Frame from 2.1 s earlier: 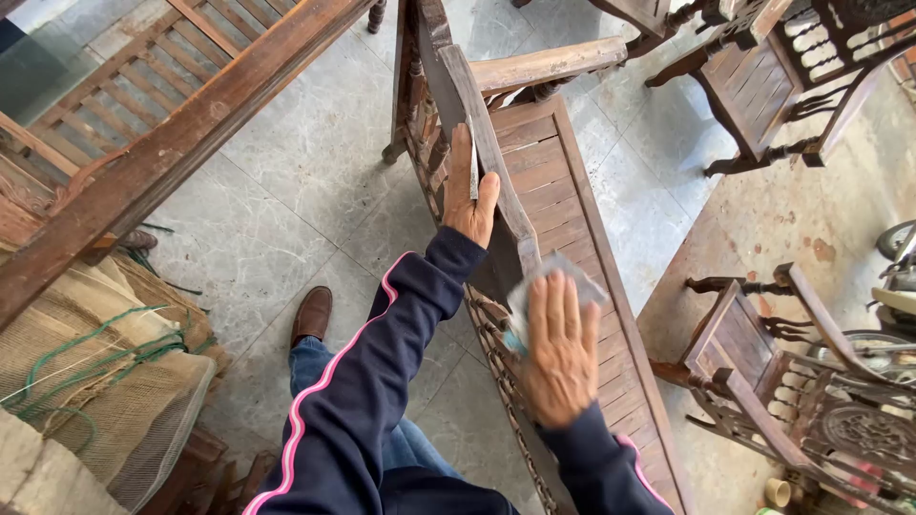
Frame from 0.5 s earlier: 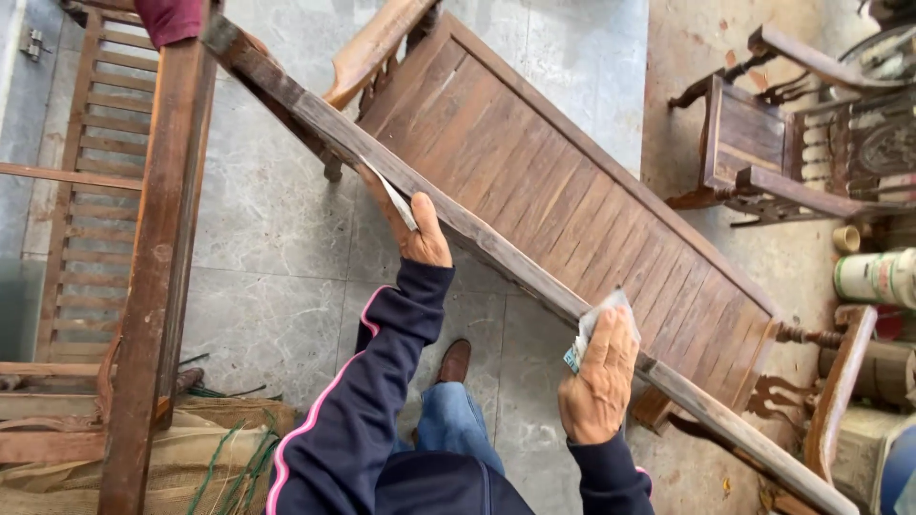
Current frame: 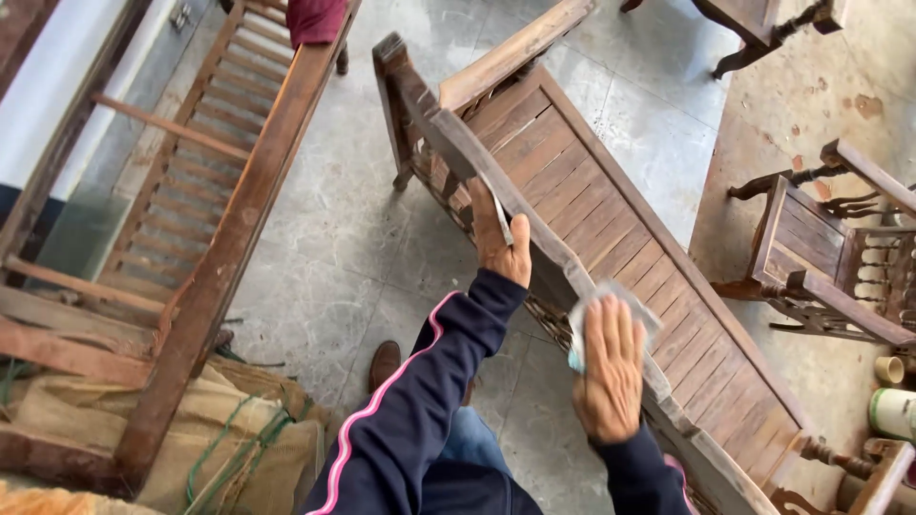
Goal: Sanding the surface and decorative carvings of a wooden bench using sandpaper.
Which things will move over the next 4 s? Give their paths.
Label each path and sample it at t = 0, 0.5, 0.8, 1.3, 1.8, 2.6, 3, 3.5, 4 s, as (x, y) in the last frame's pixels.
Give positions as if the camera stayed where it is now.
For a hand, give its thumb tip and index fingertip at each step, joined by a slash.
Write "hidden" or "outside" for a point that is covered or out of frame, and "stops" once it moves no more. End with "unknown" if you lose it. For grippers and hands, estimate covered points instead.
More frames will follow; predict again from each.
folded grey sandpaper: (499, 216) (495, 210) (492, 206) (488, 201) (490, 200) (523, 228) (535, 236) (538, 237) (500, 197)
grey sandpaper with blue printed backing: (611, 323) (623, 332) (617, 318) (619, 327) (633, 342) (617, 328) (618, 326) stops
left hand: (522, 218)/(476, 184) (515, 214)/(471, 183) (515, 217)/(469, 182) (510, 209)/(467, 178) (538, 227)/(534, 177) (565, 252)/(564, 205) (566, 256)/(560, 213) (581, 263)/(573, 216) (543, 228)/(533, 182)
right hand: (597, 365)/(600, 306) (622, 375)/(602, 324) (620, 357)/(594, 310) (609, 370)/(601, 319) (623, 375)/(627, 333) (625, 351)/(628, 297) (624, 349)/(629, 297) (626, 352)/(628, 300) (614, 372)/(603, 321)

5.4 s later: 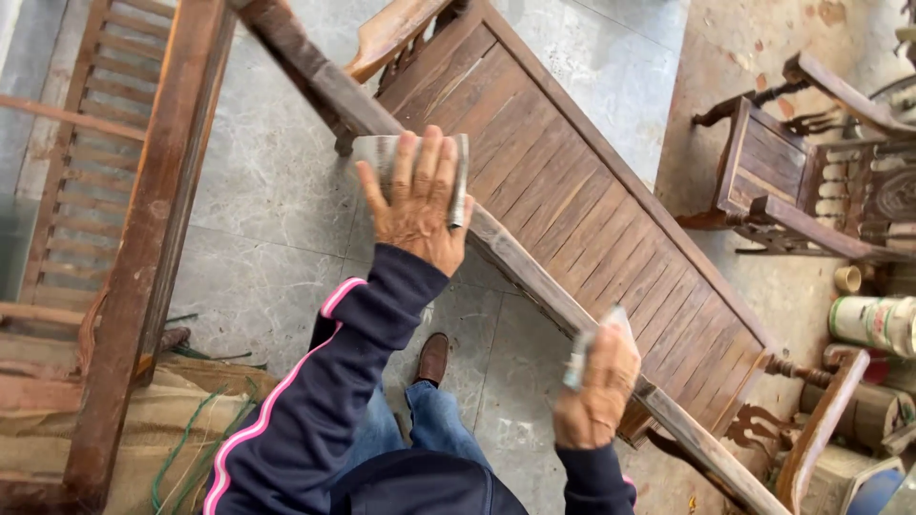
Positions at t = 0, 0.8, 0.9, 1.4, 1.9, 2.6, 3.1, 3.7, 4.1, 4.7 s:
folded grey sandpaper: (412, 169) (416, 172) (414, 166) (419, 166) (417, 166) (419, 161) (420, 160) (420, 166) (344, 116) (465, 192)
grey sandpaper with blue printed backing: (597, 345) (561, 305) (599, 346) (629, 361) (640, 365) (594, 299) (623, 331) (559, 275) (562, 277) (566, 269)
left hand: (464, 198)/(446, 141) (466, 201)/(453, 145) (464, 198)/(450, 141) (465, 200)/(450, 143) (460, 198)/(448, 143) (462, 190)/(450, 136) (462, 184)/(449, 131) (471, 194)/(446, 139) (409, 139)/(374, 74) (502, 235)/(500, 171)
right hand: (575, 367)/(605, 329) (523, 318)/(552, 277) (565, 357)/(600, 328) (592, 379)/(626, 346) (627, 395)/(610, 355) (593, 345)/(563, 294) (617, 370)/(585, 325) (559, 325)/(530, 266) (563, 290)/(565, 246) (567, 288)/(582, 252)

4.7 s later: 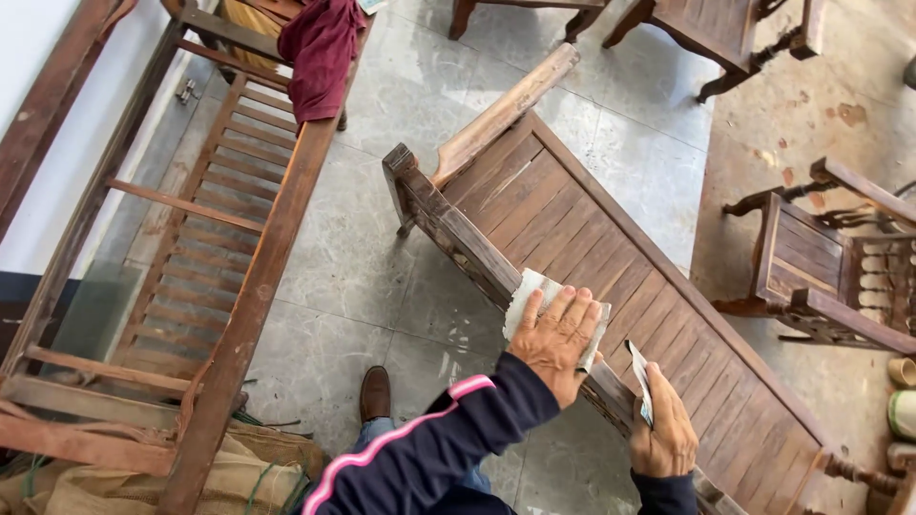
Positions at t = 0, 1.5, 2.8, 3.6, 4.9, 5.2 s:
folded grey sandpaper: (557, 315) (471, 247) stops
grey sandpaper with blue printed backing: (640, 381) (627, 390) (631, 389) (589, 368) (622, 408) (615, 389)
left hand: (588, 352)/(588, 302) (495, 280)/(506, 242) (501, 272)/(500, 228) stops
right hand: (641, 398)/(654, 366) (618, 413)/(613, 380) (636, 401)/(641, 383) (574, 379)/(594, 358) (600, 412)/(615, 388) (590, 399)/(616, 379)

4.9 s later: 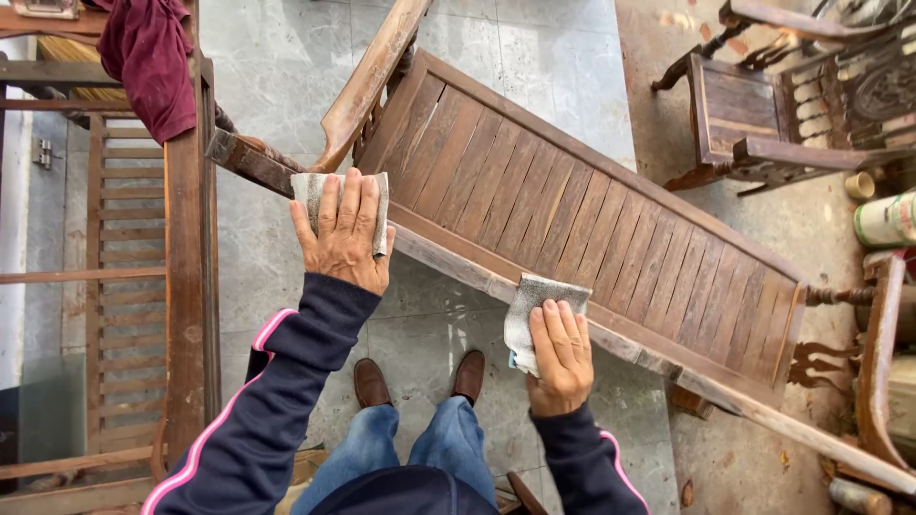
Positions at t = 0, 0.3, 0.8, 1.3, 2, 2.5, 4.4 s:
folded grey sandpaper: (341, 206) (338, 199) (342, 200) (340, 200) (446, 262) (372, 211) (365, 224)
grey sandpaper with blue printed backing: (545, 318) (536, 301) (620, 335) (651, 344) (581, 311) (578, 296) hidden
left hand: (387, 224)/(368, 176) (387, 224)/(368, 175) (388, 226)/(368, 177) (386, 228)/(364, 181) (478, 281)/(461, 231) (415, 229)/(408, 180) (389, 223)/(350, 198)
right hand: (526, 330)/(532, 300) (516, 319)/(534, 290) (601, 351)/(619, 330) (633, 362)/(649, 345) (595, 325)/(589, 295) (578, 282)/(576, 261) (542, 295)/(523, 259)

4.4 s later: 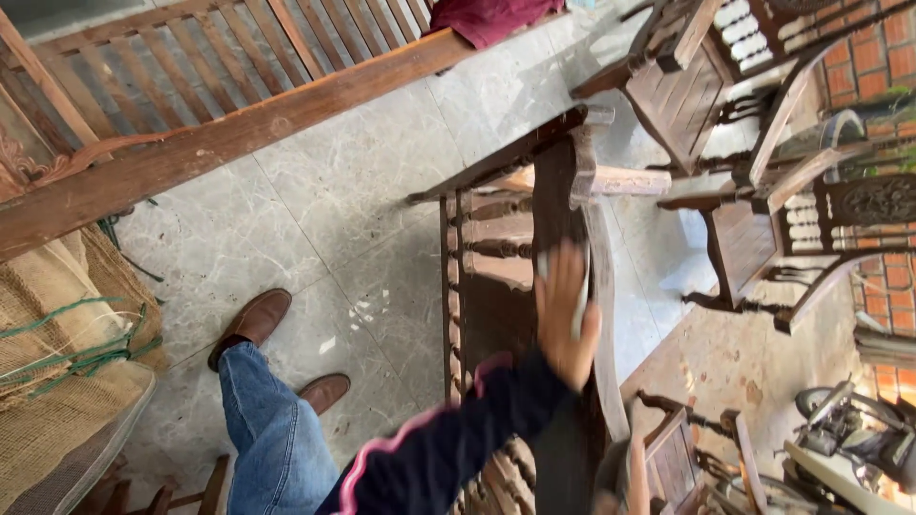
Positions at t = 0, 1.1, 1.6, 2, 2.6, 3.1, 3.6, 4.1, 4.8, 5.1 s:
folded grey sandpaper: (565, 283) (539, 319) (548, 191) (547, 180) (550, 265) (554, 236) (547, 190) (551, 196) (579, 335) (576, 278)
grey sandpaper with blue printed backing: hidden (582, 216) (607, 354) (607, 356) (609, 357) (607, 357) (604, 362) (602, 364) (624, 359) (616, 356)
left hand: (595, 311)/(575, 256) (564, 340)/(549, 295) (572, 208)/(557, 167) (568, 203)/(555, 160) (575, 285)/(559, 239) (585, 264)/(567, 214) (577, 206)/(558, 163) (580, 216)/(561, 171) (601, 377)/(595, 315) (606, 316)/(593, 257)
right hand: (598, 495)/(621, 452) (568, 270)/(575, 202) (602, 367)/(614, 333) (598, 377)/(616, 336) (601, 383)/(616, 335) (598, 381)/(615, 336) (598, 388)/(613, 333) (596, 389)/(611, 333) (614, 377)/(634, 334) (606, 378)/(627, 329)

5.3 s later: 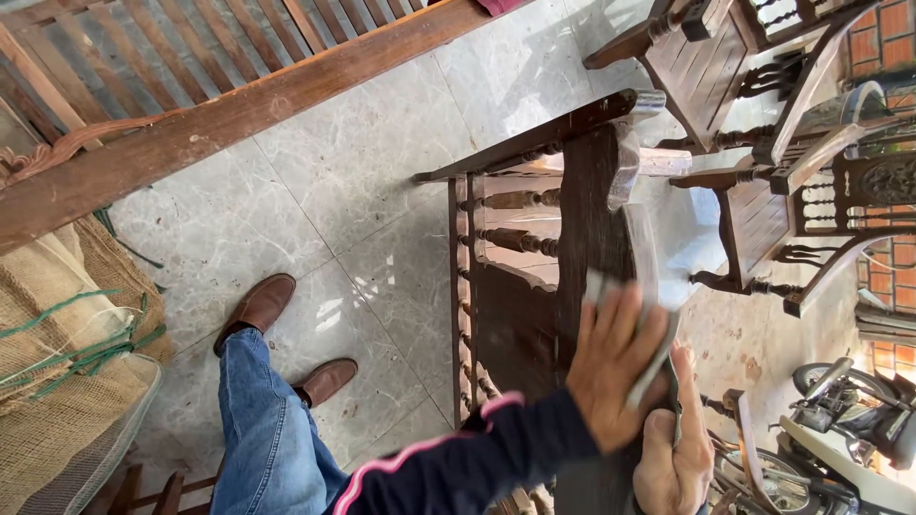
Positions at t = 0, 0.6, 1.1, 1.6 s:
folded grey sandpaper: (630, 329) (596, 259) (573, 240) (595, 211)
grey sandpaper with blue printed backing: (676, 401) (663, 373) stops
left hand: (665, 372)/(658, 301) (630, 303)/(612, 239) (597, 280)/(583, 229) (621, 254)/(606, 197)

